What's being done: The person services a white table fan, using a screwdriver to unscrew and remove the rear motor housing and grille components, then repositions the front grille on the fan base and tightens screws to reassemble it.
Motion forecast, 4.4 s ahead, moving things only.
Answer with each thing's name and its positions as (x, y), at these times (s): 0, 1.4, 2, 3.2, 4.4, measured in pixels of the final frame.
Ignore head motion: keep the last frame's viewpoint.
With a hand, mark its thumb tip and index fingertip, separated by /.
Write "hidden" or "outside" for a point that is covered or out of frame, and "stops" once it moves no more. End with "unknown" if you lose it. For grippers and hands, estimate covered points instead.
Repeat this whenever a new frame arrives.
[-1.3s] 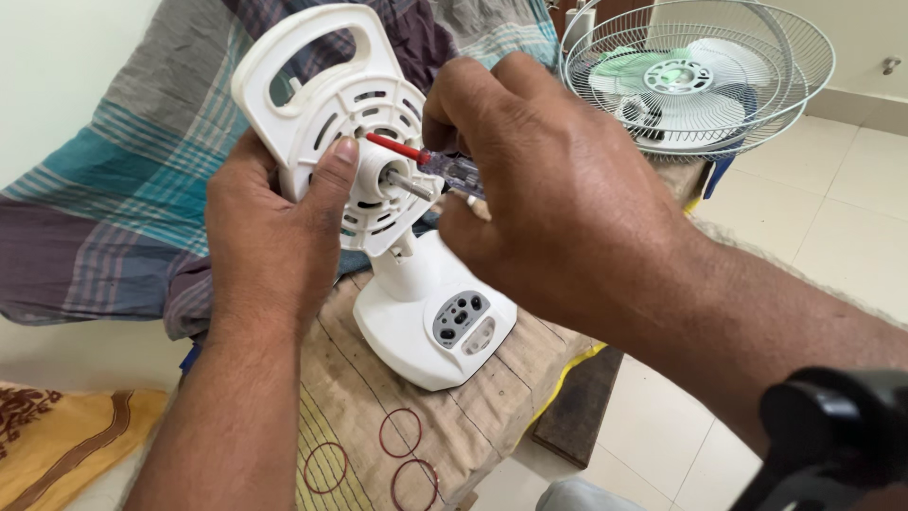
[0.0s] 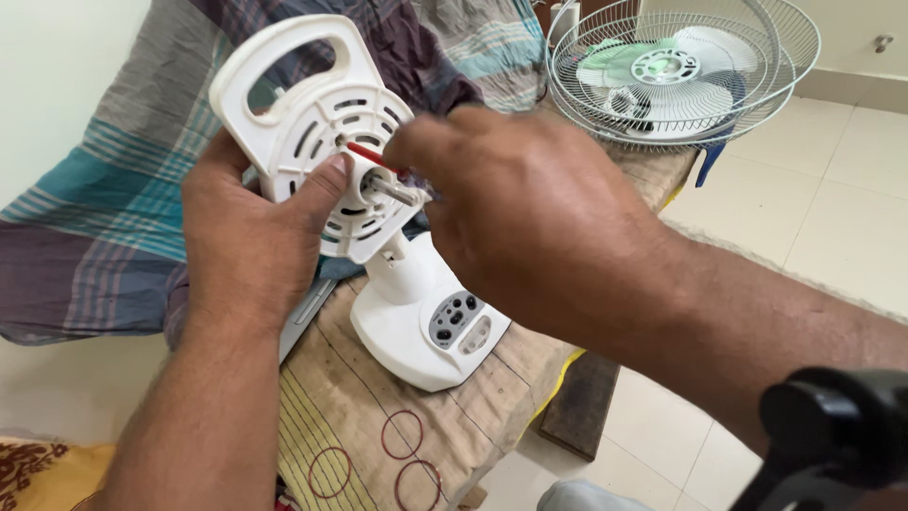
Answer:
red and clear screwdriver: (406, 173) (359, 144) (388, 150) hidden (442, 184)
small metal screw: (340, 141) (338, 137) (342, 136) hidden (368, 132)
left hand: (347, 166)/(307, 124) (351, 155)/(324, 114) (351, 153)/(322, 115) (382, 142)/(328, 113) (258, 96)/(313, 126)
right hand: (446, 191)/(411, 151) (433, 173)/(384, 146) (407, 158)/(390, 159) outside/(300, 30) (450, 207)/(416, 151)

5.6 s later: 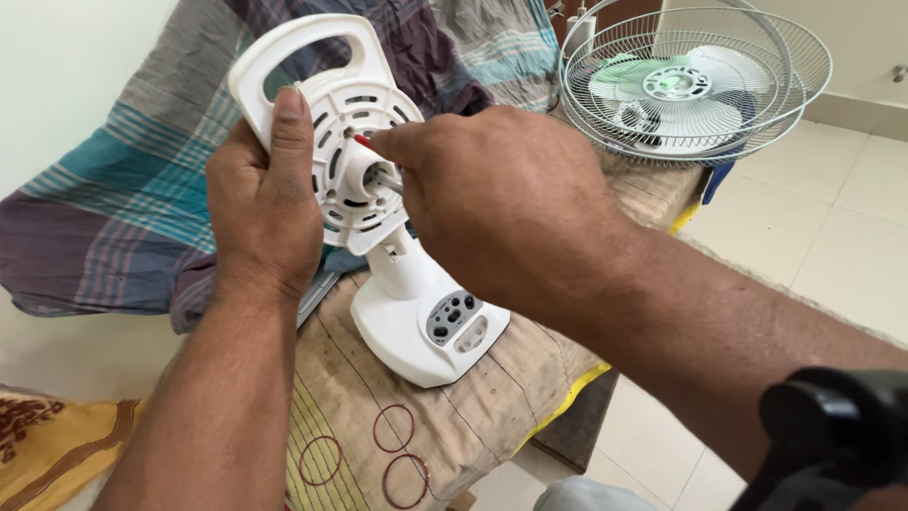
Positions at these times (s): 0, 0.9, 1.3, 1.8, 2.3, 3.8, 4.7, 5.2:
white table fan body: (396, 248) (384, 249) (384, 247) (372, 251) (410, 236) (387, 216) (445, 257) (460, 253)
red and clear screwdriver: (367, 143) (389, 159) (390, 153) (571, 202) (553, 177) (596, 196) (482, 138) (481, 129)
left hand: (285, 93)/(327, 119) (281, 101)/(315, 119) (287, 99)/(318, 117) (284, 175)/(291, 139) (427, 317)/(409, 310) (420, 205)/(389, 207) (474, 249)/(448, 272) (398, 219)/(430, 200)
right hand: (414, 164)/(381, 145) (403, 169)/(384, 159) (392, 163)/(385, 159) (583, 216)/(566, 222) (549, 195)/(548, 186) (557, 217)/(555, 219) (442, 158)/(446, 161) (447, 138)/(449, 144)

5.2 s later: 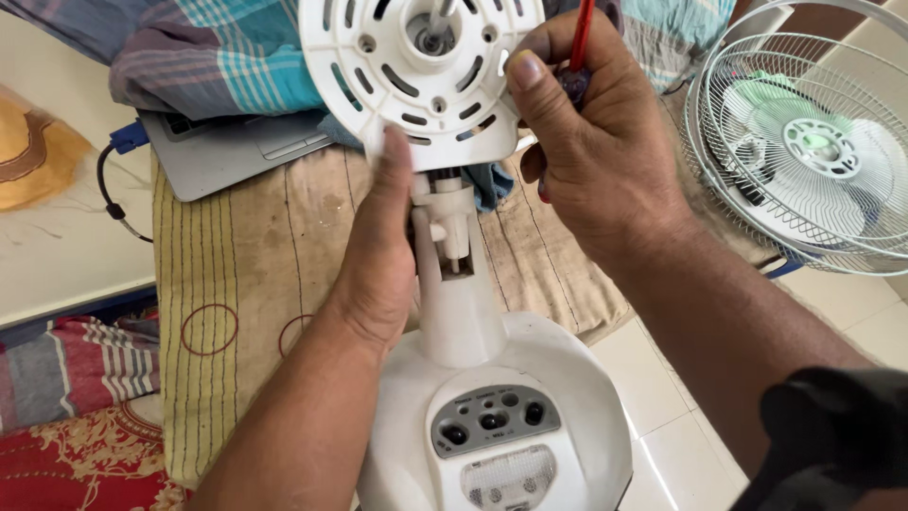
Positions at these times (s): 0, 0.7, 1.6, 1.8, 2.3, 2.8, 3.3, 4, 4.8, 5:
red and clear screwdriver: (575, 80) (587, 65) (577, 81) (581, 84) (601, 85) (591, 86) (589, 90) (672, 132) (538, 88) (528, 77)
small metal screw: hidden hidden hidden hidden hidden (521, 83) (521, 86) (494, 94) (462, 103) (459, 101)
left hand: (387, 144)/(454, 133) (343, 131)/(405, 99) (345, 125)/(417, 100) (356, 124)/(419, 104) (380, 122)/(443, 116) (363, 121)/(428, 101) (365, 121)/(419, 102) (368, 119)/(439, 106) (371, 120)/(443, 125) (375, 126)/(444, 132)
right hand: (521, 64)/(520, 75) (552, 47)/(538, 73) (534, 65)/(524, 76) (540, 68)/(531, 81) (561, 70)/(546, 82) (545, 78)/(534, 76) (547, 83)/(534, 81) (574, 135)/(579, 136) (471, 108)/(484, 73) (472, 111)/(492, 75)

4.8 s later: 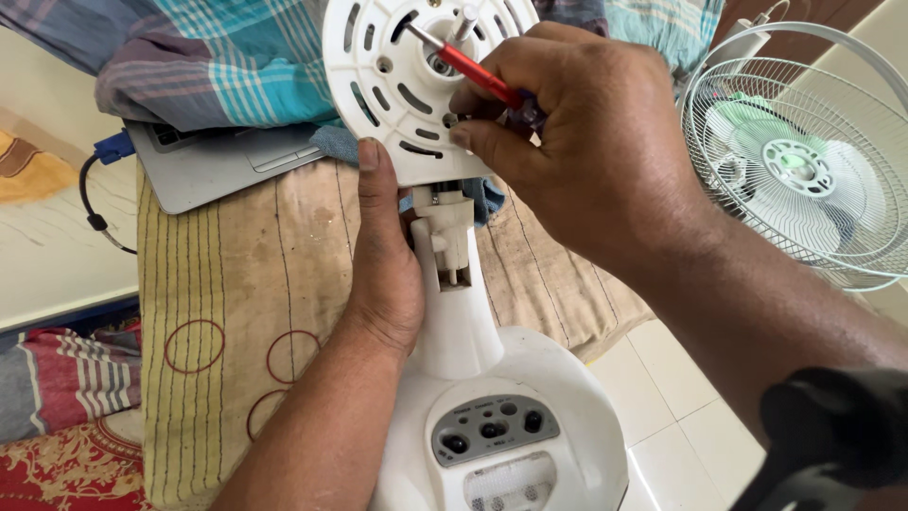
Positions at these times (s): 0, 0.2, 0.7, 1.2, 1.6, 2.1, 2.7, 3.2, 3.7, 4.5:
red and clear screwdriver: (525, 109) (516, 99) (535, 109) (529, 175) (531, 172) (606, 172) (629, 165) (591, 117) (571, 113) (576, 109)
left hand: (361, 138)/(433, 141) (365, 143)/(433, 148) (366, 138)/(440, 144) (363, 144)/(425, 144) (365, 143)/(435, 141) (410, 139)/(429, 147) (430, 128)/(428, 132) (428, 127)/(429, 144) (435, 119)/(426, 163) (443, 129)/(420, 166)
right hand: (460, 128)/(473, 94) (461, 130)/(480, 96) (452, 124)/(479, 99) (475, 163)/(458, 125) (477, 168)/(460, 129) (567, 236)/(557, 164) (657, 225)/(622, 168) (614, 135)/(589, 100) (579, 129)/(549, 101) (580, 123)/(554, 103)

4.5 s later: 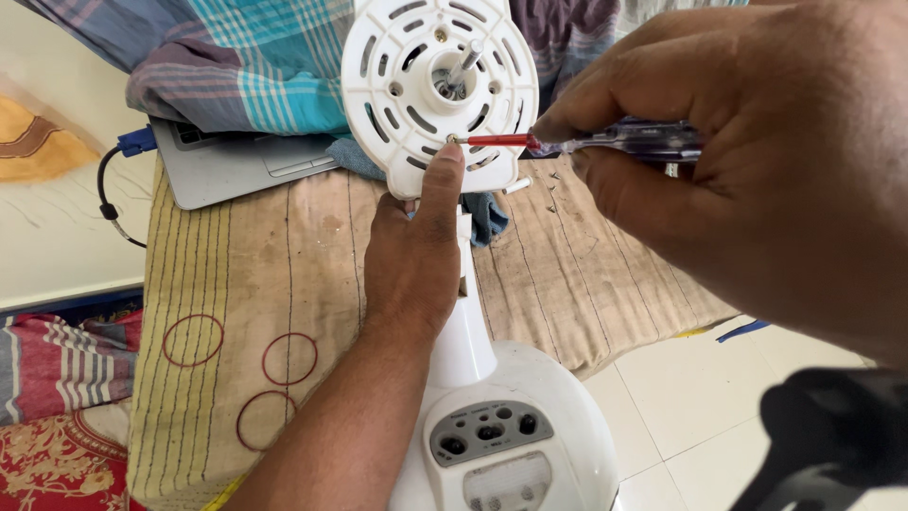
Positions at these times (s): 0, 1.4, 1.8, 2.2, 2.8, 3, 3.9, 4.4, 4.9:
white table fan body: (463, 253) (456, 254) (455, 256) (449, 257) (439, 297) (443, 299) (433, 298) stops
red and clear screwdriver: (582, 142) (464, 49) (456, 41) (466, 43) (432, 125) (440, 110) (452, 103) (478, 105) (482, 107)
small metal screw: (453, 139) (438, 140) (444, 146) (438, 148) (431, 203) (433, 191) (448, 180) (496, 174) hidden
left hand: (455, 152)/(429, 184) (454, 157)/(432, 176) (455, 163)/(427, 180) (447, 170)/(423, 177) (437, 223)/(416, 237) (439, 221)/(419, 249) (419, 207)/(380, 186) (478, 165)/(458, 161) (475, 169)/(458, 173)
right hand: (585, 155)/(562, 136) (511, 9)/(510, 3) outside outside (447, 76)/(427, 38) (458, 62)/(458, 56) (447, 58)/(446, 26) (518, 44)/(495, 28) (502, 57)/(496, 17)

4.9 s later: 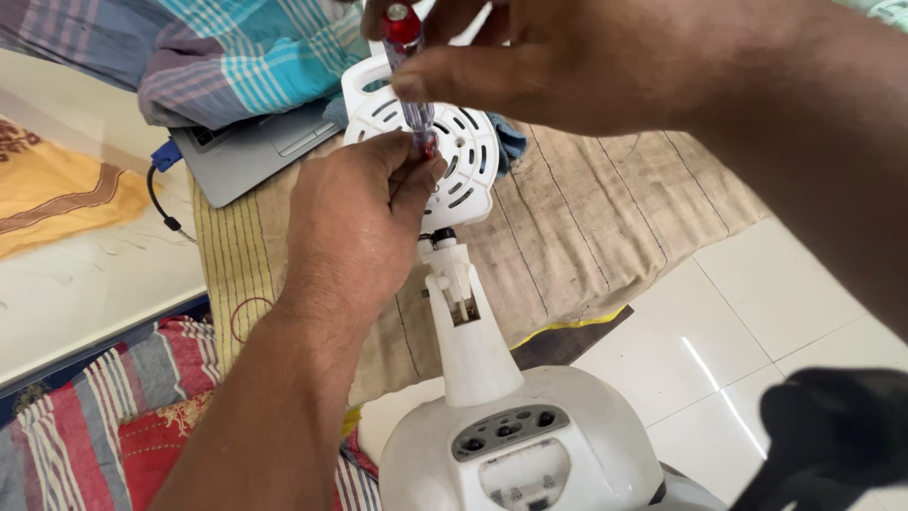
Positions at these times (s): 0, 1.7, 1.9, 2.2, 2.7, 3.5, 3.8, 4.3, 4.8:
red and clear screwdriver: (418, 114) (428, 117) (431, 116) (431, 120) (433, 120) (443, 137) (440, 151) (449, 144) (461, 135)
small metal screw: hidden hidden (446, 189) (447, 190) hidden hidden (413, 198) (413, 197) (420, 189)
left hand: (438, 166)/(428, 170) (438, 165)/(436, 152) (439, 167)/(437, 154) (442, 168)/(436, 161) (452, 165)/(433, 170) (432, 190)/(416, 170) (428, 227)/(379, 226) (447, 239)/(371, 181) (461, 226)/(373, 161)

